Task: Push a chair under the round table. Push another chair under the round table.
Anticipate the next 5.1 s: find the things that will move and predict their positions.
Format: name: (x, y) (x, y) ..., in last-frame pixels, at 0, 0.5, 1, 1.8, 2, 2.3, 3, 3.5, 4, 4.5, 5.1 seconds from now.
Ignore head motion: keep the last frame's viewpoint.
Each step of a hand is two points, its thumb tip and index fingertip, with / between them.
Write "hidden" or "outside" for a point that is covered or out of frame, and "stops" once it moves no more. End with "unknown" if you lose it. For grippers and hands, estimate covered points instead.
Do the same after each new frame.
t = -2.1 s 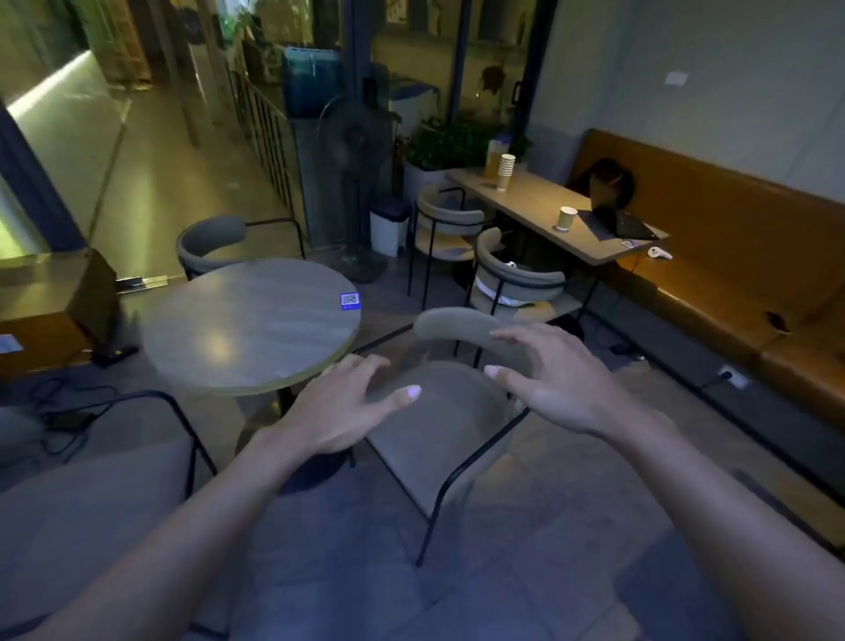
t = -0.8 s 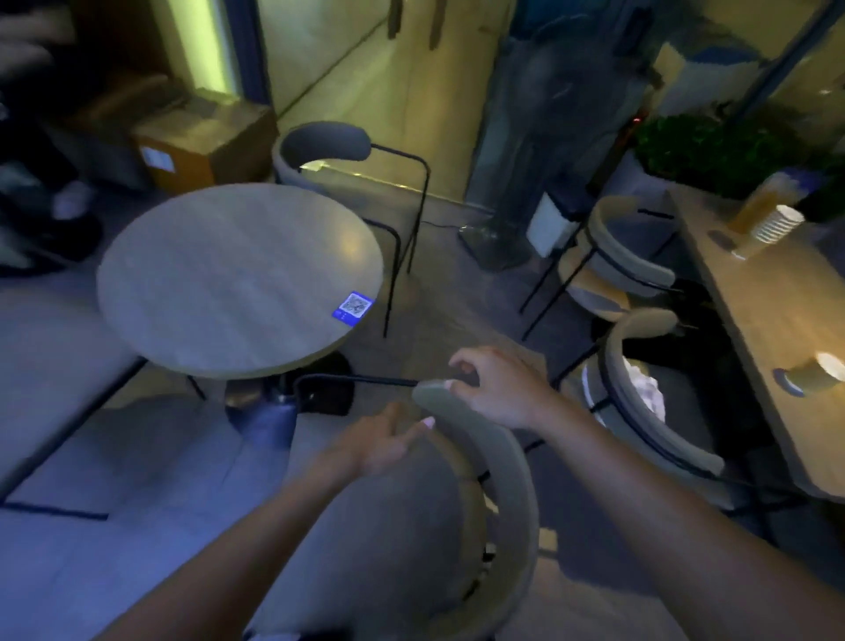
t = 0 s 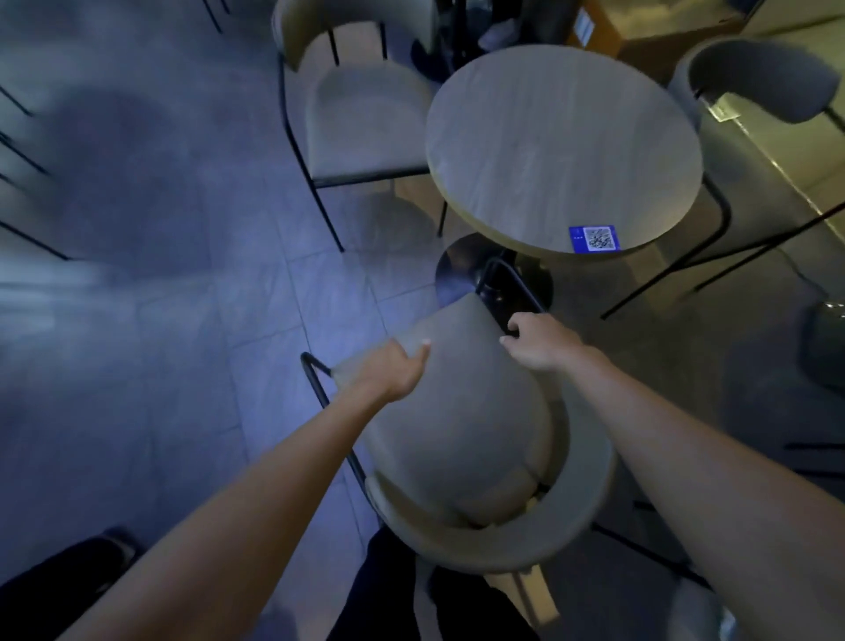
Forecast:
grey padded armchair with black frame: (462, 430) (458, 426) (462, 425) (501, 414) (501, 408) (497, 398) stops
left hand: (420, 345)/(382, 350) (354, 410)/(312, 416) (368, 392)/(323, 400) (452, 304)/(421, 282) (455, 303)/(423, 276) (469, 292)/(432, 268) (577, 313)/(532, 241) (551, 295)/(518, 227) (328, 260)/(277, 280) (151, 139)/(155, 150) outside
right hand: (505, 338)/(513, 334) (541, 351)/(560, 321) (561, 351)/(575, 327) (629, 396)/(660, 392) (629, 388)/(656, 383) (618, 353)/(636, 341) (633, 338)/(667, 291) (594, 323)/(618, 286) (441, 163)/(439, 206) (227, 7)/(235, 20) outside

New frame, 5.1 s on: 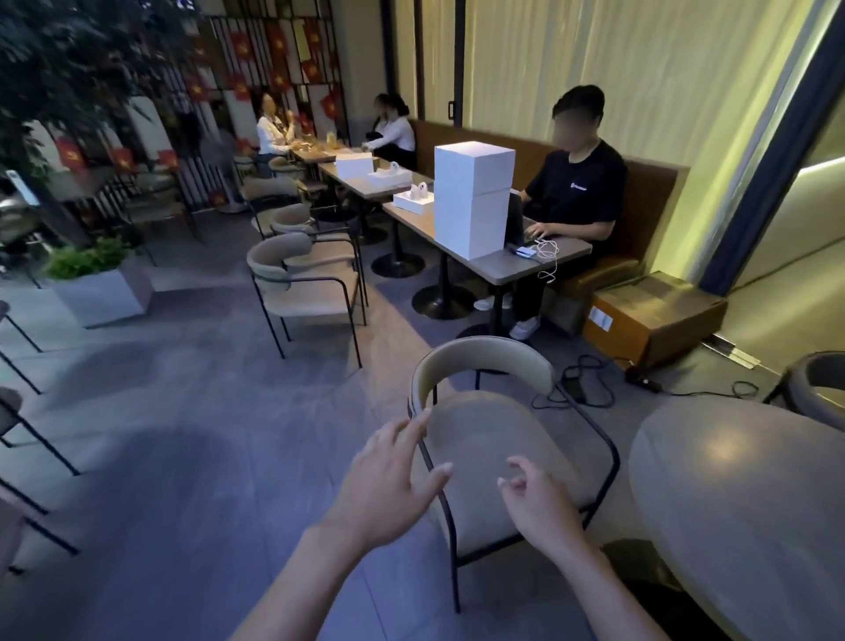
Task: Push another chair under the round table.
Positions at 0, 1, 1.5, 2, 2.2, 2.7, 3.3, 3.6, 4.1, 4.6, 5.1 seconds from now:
grey padded armchair with black frame: (491, 447) (491, 447) (491, 447) (491, 447) (491, 447) (485, 437) (485, 434) (497, 435) (514, 440) (515, 450) (513, 450)
left hand: (450, 462)/(430, 406) (474, 293)/(488, 272) (519, 341)/(541, 331) (507, 361)/(530, 355) (508, 357)/(526, 348) (513, 360)/(532, 350) (514, 350)/(523, 347) (507, 349)/(519, 343) (500, 362)/(515, 350) (509, 376)/(535, 359) (532, 376)/(555, 372)
right hand: (500, 476)/(504, 457) (477, 331)/(488, 331) (485, 350)/(495, 352) (476, 372)/(486, 378) (458, 398)/(462, 407) (423, 441)/(438, 443) (427, 453)/(434, 457) (468, 467)/(467, 471) (525, 480)/(511, 491) (541, 518)/(575, 525) (546, 530)/(549, 551)

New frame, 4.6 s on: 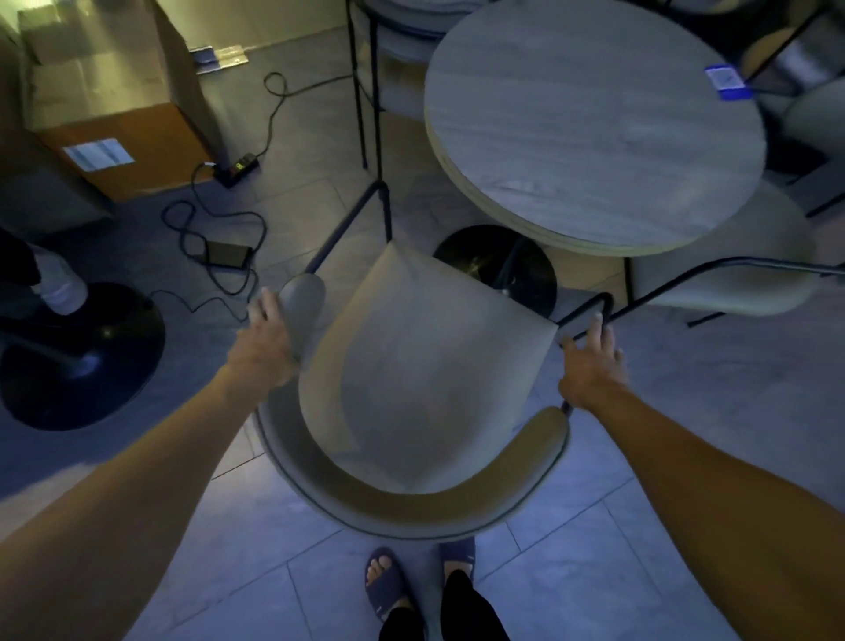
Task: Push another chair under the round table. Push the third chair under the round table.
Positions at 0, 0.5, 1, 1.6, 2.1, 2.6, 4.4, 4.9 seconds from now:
grey padded armchair with black frame: (416, 383) (415, 389) (425, 395) (426, 392) (432, 387) (395, 238) stops
left hand: (291, 362)/(264, 297) (304, 315)/(308, 270) (318, 324)/(322, 282) (317, 324)/(320, 282) (343, 353)/(321, 291) (455, 387)/(373, 286) unknown
right hand: (566, 380)/(568, 338) (571, 377)/(586, 380) (590, 380)/(606, 380) (589, 387)/(607, 380) (585, 391)/(604, 380) (604, 357)/(609, 340) unknown

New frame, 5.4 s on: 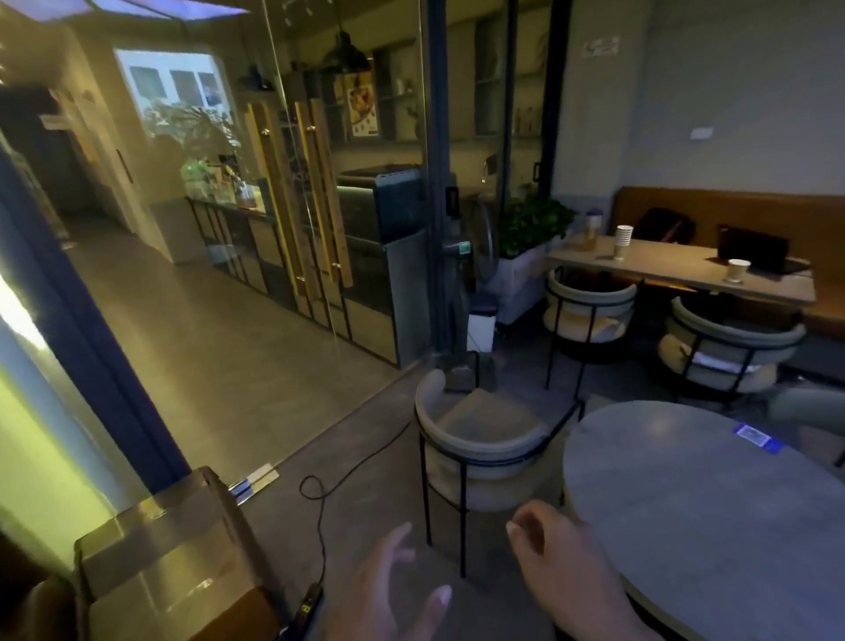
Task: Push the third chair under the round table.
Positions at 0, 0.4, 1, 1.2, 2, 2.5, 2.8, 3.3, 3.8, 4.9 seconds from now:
left hand: (455, 580)/(410, 505) (434, 403)/(419, 383) (444, 309)/(442, 300) (445, 300)/(449, 292) (447, 333)/(450, 328) (451, 377)/(447, 362) stops
right hand: (504, 521)/(516, 539) (491, 440)/(498, 451) (478, 326)/(477, 333) (476, 319)/(477, 325) (495, 344)/(495, 352) (525, 390)/(539, 390) (533, 428)/(558, 419) (537, 434)/(563, 420) (537, 431)/(564, 420) (527, 432)/(552, 425)

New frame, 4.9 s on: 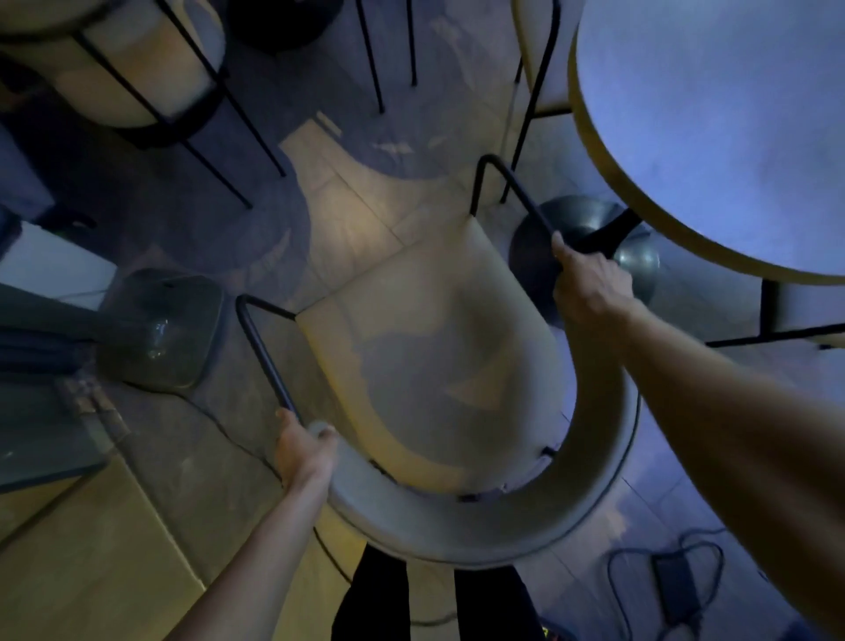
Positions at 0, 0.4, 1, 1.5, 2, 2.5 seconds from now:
grey padded armchair with black frame: (438, 377) (432, 383) (462, 388) (459, 386) (454, 350) (454, 343)
left hand: (323, 427)/(277, 407) (307, 350)/(277, 309) (376, 284)/(368, 240) (375, 281)/(373, 238) (395, 215)/(405, 179) (403, 205)/(412, 169)
right hand: (570, 291)/(561, 235) (594, 389)/(626, 343) (607, 449)/(663, 425) (603, 448)/(669, 420) (560, 430)/(635, 421) (553, 423)/(631, 418)

